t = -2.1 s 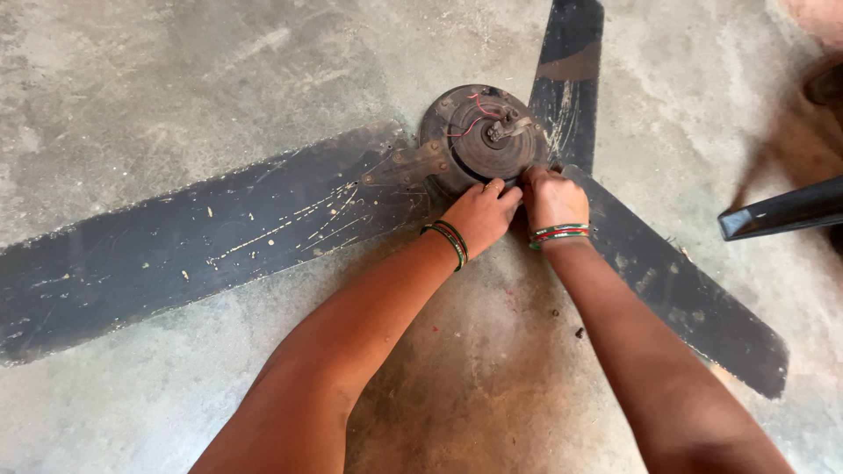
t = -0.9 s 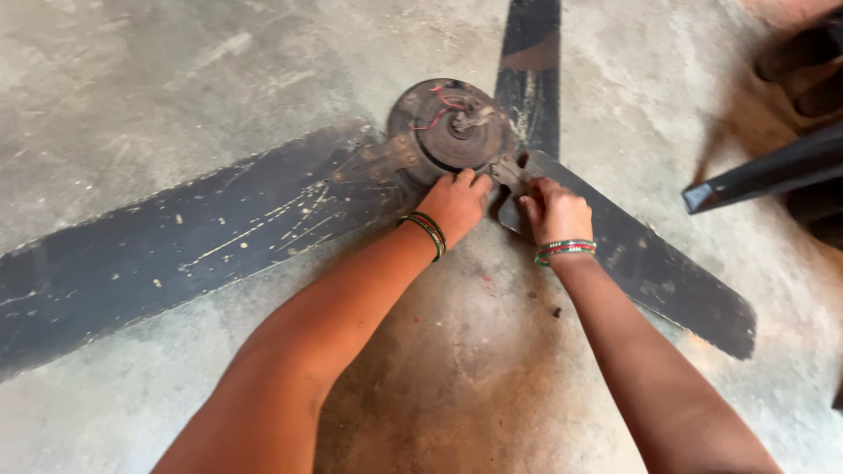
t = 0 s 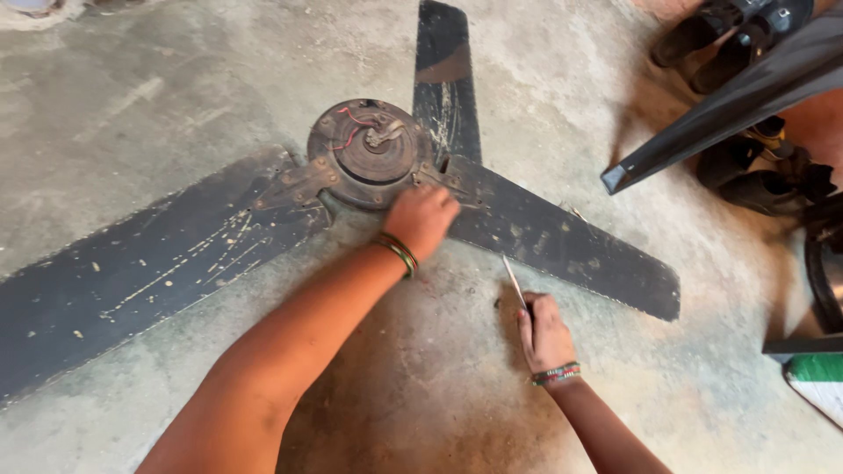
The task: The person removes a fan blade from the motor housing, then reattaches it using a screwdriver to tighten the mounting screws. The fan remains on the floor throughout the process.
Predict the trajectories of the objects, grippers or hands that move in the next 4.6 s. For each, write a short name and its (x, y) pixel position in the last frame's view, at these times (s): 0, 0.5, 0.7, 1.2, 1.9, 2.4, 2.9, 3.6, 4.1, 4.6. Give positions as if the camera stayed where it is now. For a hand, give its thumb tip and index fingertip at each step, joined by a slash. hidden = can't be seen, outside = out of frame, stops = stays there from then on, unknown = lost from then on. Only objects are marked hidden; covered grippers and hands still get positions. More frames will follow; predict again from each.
blue-handled screwdriver: (519, 292) (462, 219) (443, 265) (442, 273) stops
dark fan blade with metal bracket: (564, 242) (561, 233) (558, 231) (573, 235) (580, 236) (590, 233) (573, 230) (575, 240) (569, 240) (571, 229)
left hand: (448, 213)/(450, 212) (410, 159)/(410, 163) (410, 154)/(411, 161) (432, 152)/(432, 161) (452, 234)/(437, 215) (459, 222)/(459, 233) (398, 200)/(406, 179) (401, 188)/(410, 164) (403, 188)/(411, 170) (408, 190)/(413, 177)
right hand: (524, 313)/(526, 300) (462, 230)/(466, 221) (444, 275)/(446, 265) (448, 177)/(448, 163) (447, 165)/(446, 158) (445, 127)/(446, 130) (498, 185)/(485, 183) (471, 227)/(451, 194) (461, 219)/(459, 193) (443, 166)/(436, 158)

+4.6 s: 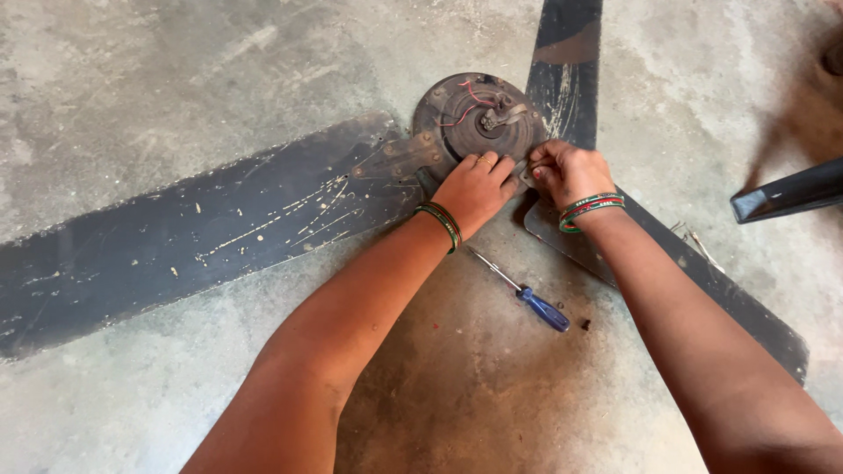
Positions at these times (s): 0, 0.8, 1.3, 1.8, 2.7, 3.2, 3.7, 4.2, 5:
blue-handled screwdriver: (523, 292) (523, 292) (523, 292) (523, 292) (565, 259) (612, 183) (597, 175) stops
dark fan blade with metal bracket: (678, 269) (675, 260) (672, 265) (674, 264) (672, 281) (669, 271) (660, 267) stops
left hand: (500, 193)/(508, 180) (503, 193)/(505, 182) (506, 193)/(507, 181) (505, 192)/(506, 181) (502, 186)/(508, 177) (521, 172)/(525, 159) (525, 171)/(526, 161) (524, 164)/(527, 162) (522, 162)/(525, 161)
right hand: (542, 172)/(536, 162) (534, 177)/(530, 165) (533, 179)/(530, 172) (521, 167)/(541, 172) (574, 282)/(589, 274) (628, 190)/(627, 174) (616, 184)/(608, 163) (622, 187)/(614, 166) (619, 173)/(613, 161)

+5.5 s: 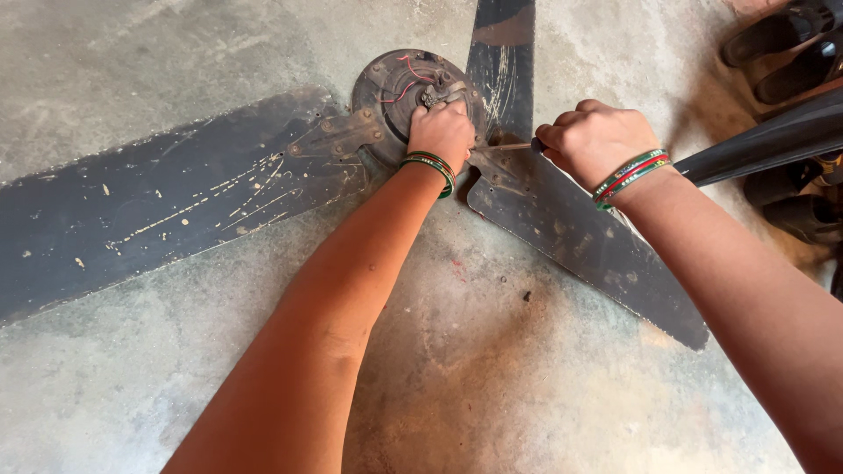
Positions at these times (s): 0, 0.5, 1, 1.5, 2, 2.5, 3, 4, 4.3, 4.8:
blue-handled screwdriver: (535, 145) (532, 142) (527, 136) (520, 138) (514, 142) (515, 126) (537, 128) (541, 142) (535, 142) (527, 134)
right hand: (551, 150)/(546, 141) (549, 149)/(542, 138) (550, 131)/(543, 132) (531, 143)/(542, 139) (525, 140)/(540, 138) (527, 135)/(534, 119) (551, 132)/(562, 120) (549, 150)/(554, 135) (547, 152)/(553, 135) (541, 143)/(541, 125)

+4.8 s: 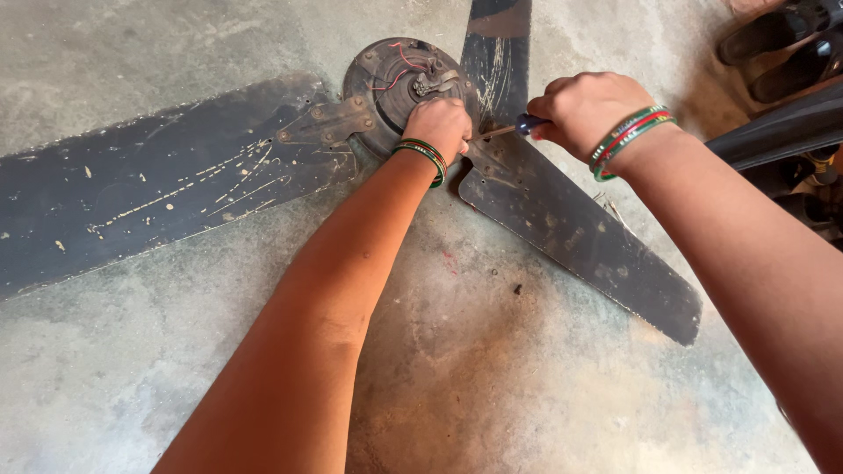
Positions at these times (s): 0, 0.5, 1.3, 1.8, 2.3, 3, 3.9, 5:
blue-handled screwdriver: (522, 125) (500, 143) (468, 222) stops
dark fan blade with metal bracket: (582, 234) (581, 231) (599, 232) (593, 230) (594, 228) (589, 223) (586, 223) (583, 214)
left hand: (461, 147)/(463, 137) (462, 152)/(465, 145) (474, 147)/(469, 144) (471, 134)/(471, 137) (450, 172)/(456, 155) (444, 176)/(444, 163) (447, 159)/(449, 158) (448, 164)/(445, 167)
right hand: (536, 135)/(537, 118) (508, 139)/(523, 134) (484, 185)/(497, 166) (480, 148)/(479, 135) (472, 153)/(473, 145) (465, 153)/(475, 148) (456, 140)/(473, 157) (468, 158)/(469, 148)

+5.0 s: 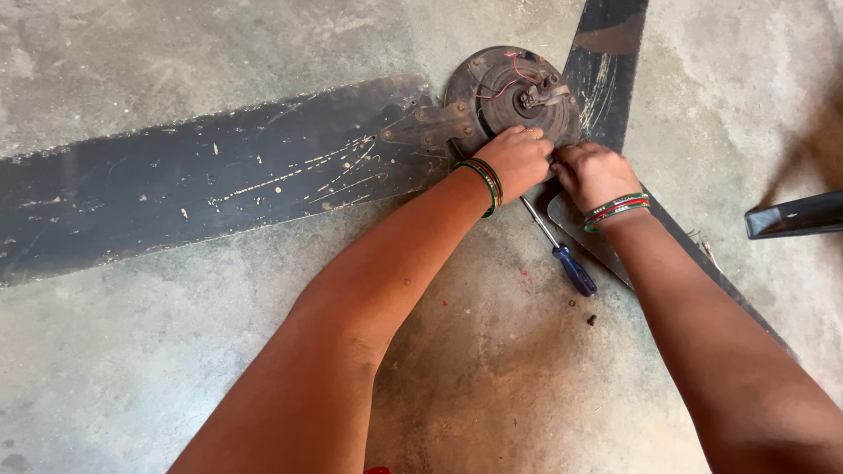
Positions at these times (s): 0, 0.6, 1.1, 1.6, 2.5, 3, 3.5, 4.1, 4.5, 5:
dark fan blade with metal bracket: (681, 252) (680, 247) (632, 263) (616, 257) (675, 243) (691, 257) (680, 272) (695, 258) (686, 269) (680, 274)
left hand: (534, 171)/(530, 174) (532, 174)/(529, 176) (531, 176)/(527, 178) (532, 174)/(529, 176) (532, 177)/(530, 176) (526, 177)/(524, 177) (520, 179)/(517, 175) stops
right hand: (559, 169)/(561, 158) (563, 168)/(566, 158) (570, 161)/(568, 157) (561, 159)/(562, 160) (557, 160)/(562, 151) (590, 157)/(593, 151) (570, 219)/(569, 175) (575, 225)/(570, 181) (576, 225)/(566, 181) (568, 226)/(565, 180)

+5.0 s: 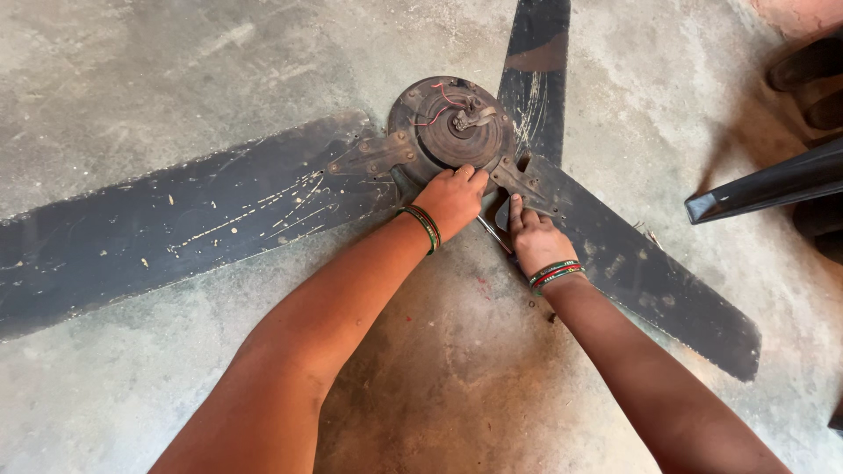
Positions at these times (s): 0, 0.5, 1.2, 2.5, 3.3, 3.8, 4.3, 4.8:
blue-handled screwdriver: (503, 246) (503, 246) (503, 246) (503, 246) (520, 265) (528, 273) (498, 261) (498, 261)
dark fan blade with metal bracket: (635, 267) (640, 257) (624, 244) (619, 240) (625, 263) (621, 264) (624, 266) (632, 265)
left hand: (474, 200)/(468, 198) (471, 202)/(469, 197) (470, 204)/(469, 201) (471, 204)/(469, 202) (470, 204)/(469, 199) (469, 205)/(468, 199) (466, 207)/(464, 202) (464, 198)/(482, 178)
right hand: (528, 236)/(518, 194) (532, 192)/(525, 181) (507, 172)/(508, 163) (509, 157)/(516, 172) (484, 238)/(500, 228) (477, 251)/(479, 232) (532, 218)/(518, 214) (510, 233)/(517, 176)

